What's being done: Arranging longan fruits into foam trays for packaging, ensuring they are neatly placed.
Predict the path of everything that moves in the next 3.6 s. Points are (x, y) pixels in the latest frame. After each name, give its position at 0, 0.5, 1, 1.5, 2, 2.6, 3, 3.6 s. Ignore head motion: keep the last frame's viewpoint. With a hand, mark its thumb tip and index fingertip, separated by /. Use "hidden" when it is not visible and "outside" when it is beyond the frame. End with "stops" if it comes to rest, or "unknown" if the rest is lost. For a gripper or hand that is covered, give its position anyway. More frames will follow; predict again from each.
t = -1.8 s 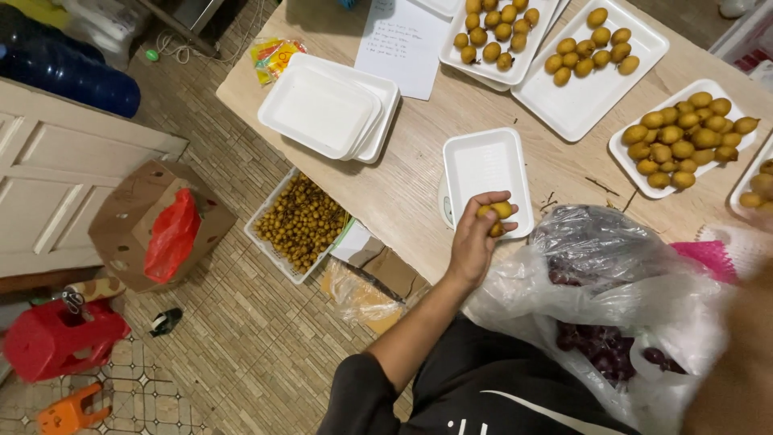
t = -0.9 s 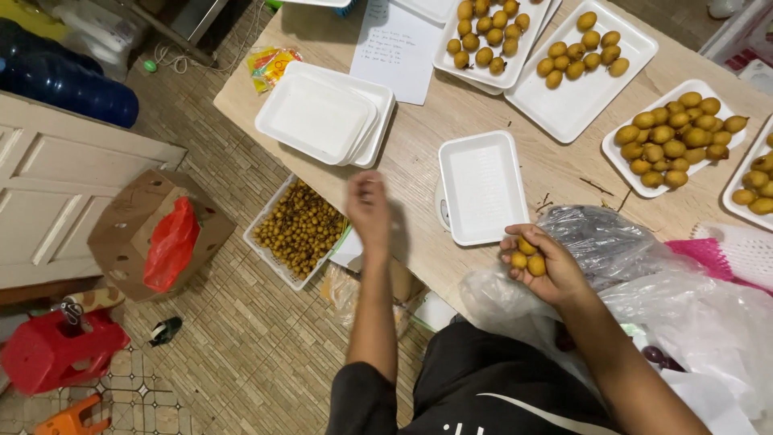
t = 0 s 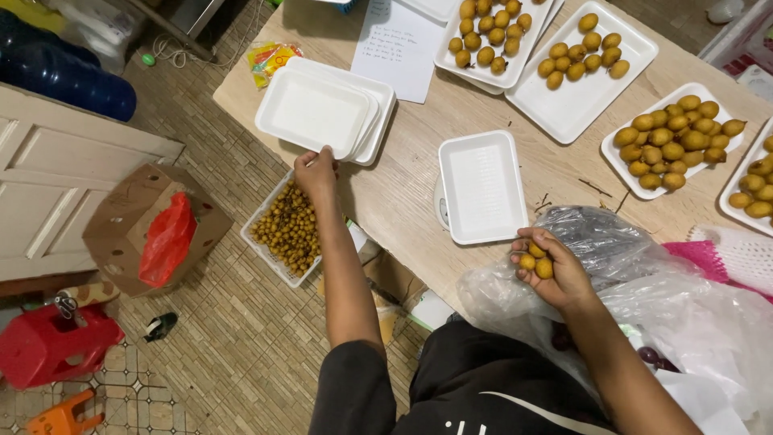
white foam tray: (314, 112) (322, 108) (325, 102) (329, 94) (318, 90) (399, 144) (467, 222) (451, 200)
three longans: (536, 260) (537, 261) (537, 261) (537, 259) (537, 259) (543, 257) (510, 255) (502, 252)
left hand: (328, 151)/(316, 155) (330, 147)/(320, 150) (329, 141)/(319, 146) (334, 131)/(317, 135) (325, 133)/(308, 132) (372, 171)/(363, 153) (434, 229)/(430, 198) (409, 206)/(403, 192)
right hand: (535, 237)/(521, 232) (537, 238)/(522, 232) (537, 238)/(522, 232) (536, 238)/(522, 231) (536, 237)/(522, 231) (538, 231)/(530, 227) (497, 250)/(483, 231) (488, 244)/(477, 224)

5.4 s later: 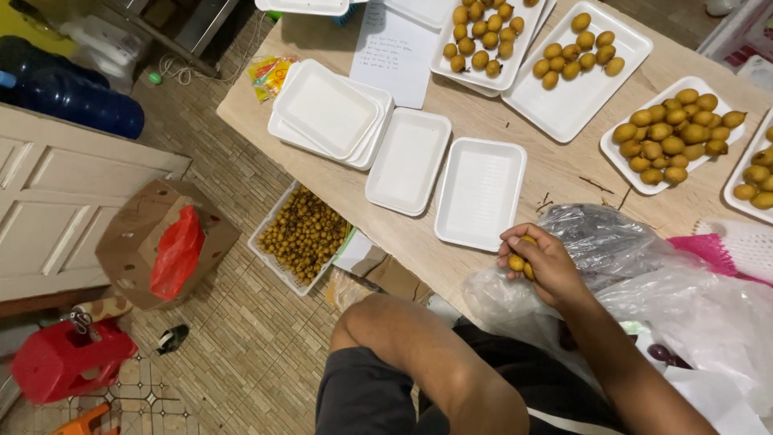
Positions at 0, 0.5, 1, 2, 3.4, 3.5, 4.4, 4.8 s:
three longans: (522, 259) (527, 260) (529, 263) (534, 264) (534, 254) (533, 247) (540, 252) (540, 254)
right hand: (511, 240)/(503, 236) (516, 240)/(507, 236) (519, 242)/(512, 242) (528, 240)/(519, 237) (531, 236)/(524, 225) (533, 234)/(524, 220) (539, 236)/(528, 223) (539, 238)/(529, 226)

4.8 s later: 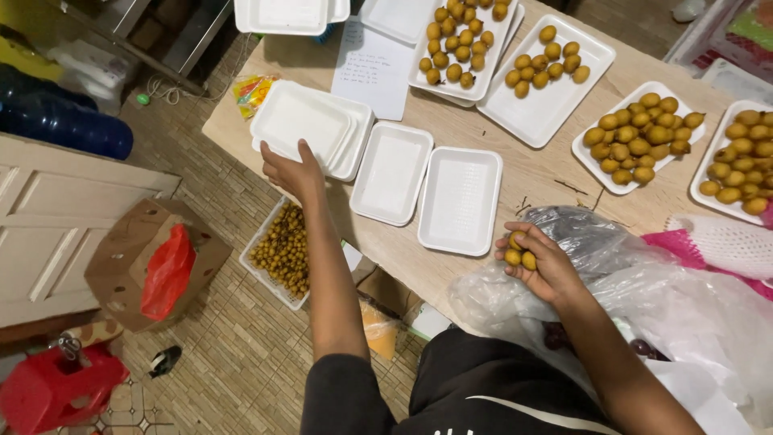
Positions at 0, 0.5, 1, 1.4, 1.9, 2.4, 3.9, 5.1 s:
deep white foam tray: (460, 201) (461, 200) (496, 231) (449, 199) (453, 190) (452, 193) (448, 183) (453, 189)
white foam tray: (391, 173) (391, 173) (391, 173) (391, 173) (394, 164) (358, 229) (314, 131) (314, 131)
white foam tray: (302, 124) (284, 128) stops
three longans: (519, 253) (524, 258) (535, 269) (526, 263) (499, 203) (494, 194) (454, 187) (454, 187)
left hand: (303, 147)/(267, 144) (438, 226)/(416, 211) (452, 234)/(452, 221) (411, 189)/(411, 179) (381, 184)/(365, 181) (326, 242)/(322, 237) (390, 180)/(391, 171) (531, 94)/(539, 58)
right hand: (516, 238)/(507, 226) (519, 241)/(509, 230) (545, 239)/(530, 244) (521, 257)/(517, 237) (486, 222)/(484, 191) (484, 210)/(480, 183) (496, 192)/(498, 180) (557, 88)/(564, 35)

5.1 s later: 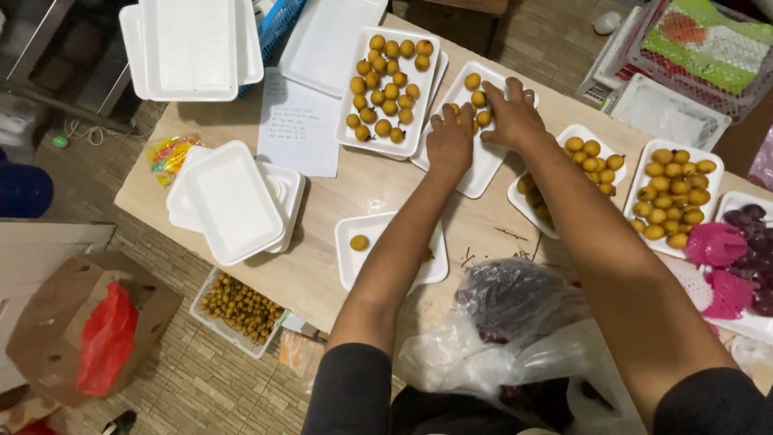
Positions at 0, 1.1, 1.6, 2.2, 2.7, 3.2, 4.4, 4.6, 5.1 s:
handful of longans: (482, 110) (474, 144) (429, 189) (403, 233) (398, 243) stops
left hand: (462, 140)/(464, 106) (474, 170)/(463, 138) (427, 212)/(420, 176) (390, 246)/(389, 222) (375, 268)/(376, 246) (335, 308)/(321, 288) (380, 256)/(369, 245) (378, 249)/(369, 236) (382, 143)/(362, 116)
right hand: (482, 141)/(483, 87) (481, 151)/(467, 132) (437, 209)/(419, 180) (404, 256)/(392, 226) (416, 278)/(409, 251) (434, 344)/(426, 331) (442, 246)/(437, 242) (455, 202)/(449, 193) (479, 112)/(476, 90)

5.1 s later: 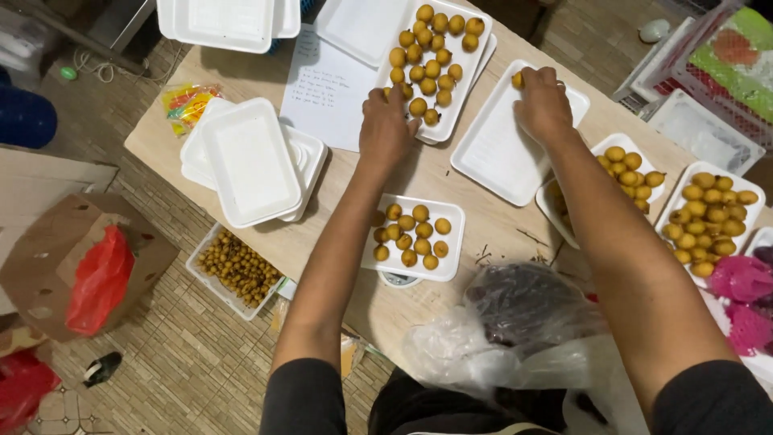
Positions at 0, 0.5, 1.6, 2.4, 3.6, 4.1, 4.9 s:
single oval longan: (518, 80) (475, 70) hidden hidden hidden hidden hidden
handful of longans: (419, 87) (426, 83) (428, 75) (395, 228) (437, 268) (435, 281) (420, 277)
left hand: (416, 122)/(398, 89) (410, 117)/(402, 75) (423, 94)/(431, 60) (401, 229)/(404, 207) (394, 257)/(389, 234) (396, 250)/(394, 231) (437, 214)/(429, 198)
right hand: (523, 103)/(523, 78) (471, 74)/(464, 66) (421, 86)/(422, 78) (413, 222)/(413, 213) (449, 226)/(443, 224) (458, 221)/(444, 218) (452, 232)/(451, 222)

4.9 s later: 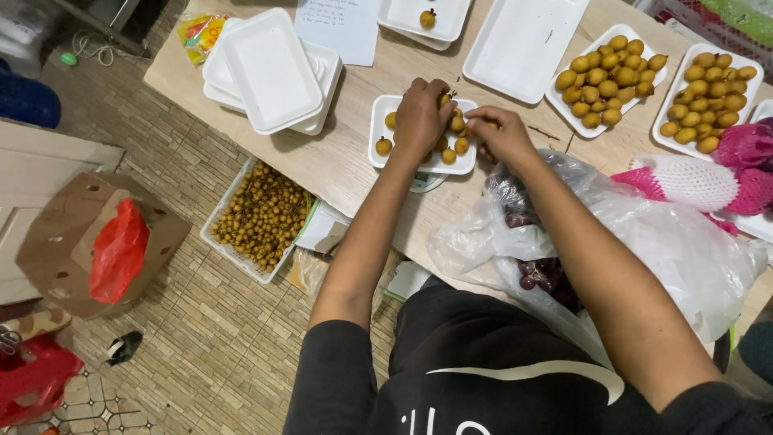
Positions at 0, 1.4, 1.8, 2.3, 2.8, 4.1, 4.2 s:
handful of longans: (449, 116) (430, 113) stops
longan with short stem: (446, 100) (452, 100) (386, 89) (391, 107) stops
single round longan: hidden (493, 116) (481, 120) (467, 108) (452, 126) stops
left hand: (453, 105)/(445, 91) (451, 105)/(454, 86) (389, 93)/(386, 85) (388, 109)/(387, 98) (423, 153)/(422, 139) stops
right hand: (469, 122)/(467, 114) (473, 116)/(473, 107) (464, 122)/(471, 120) (467, 120)/(464, 95) (463, 136)/(461, 120) stops

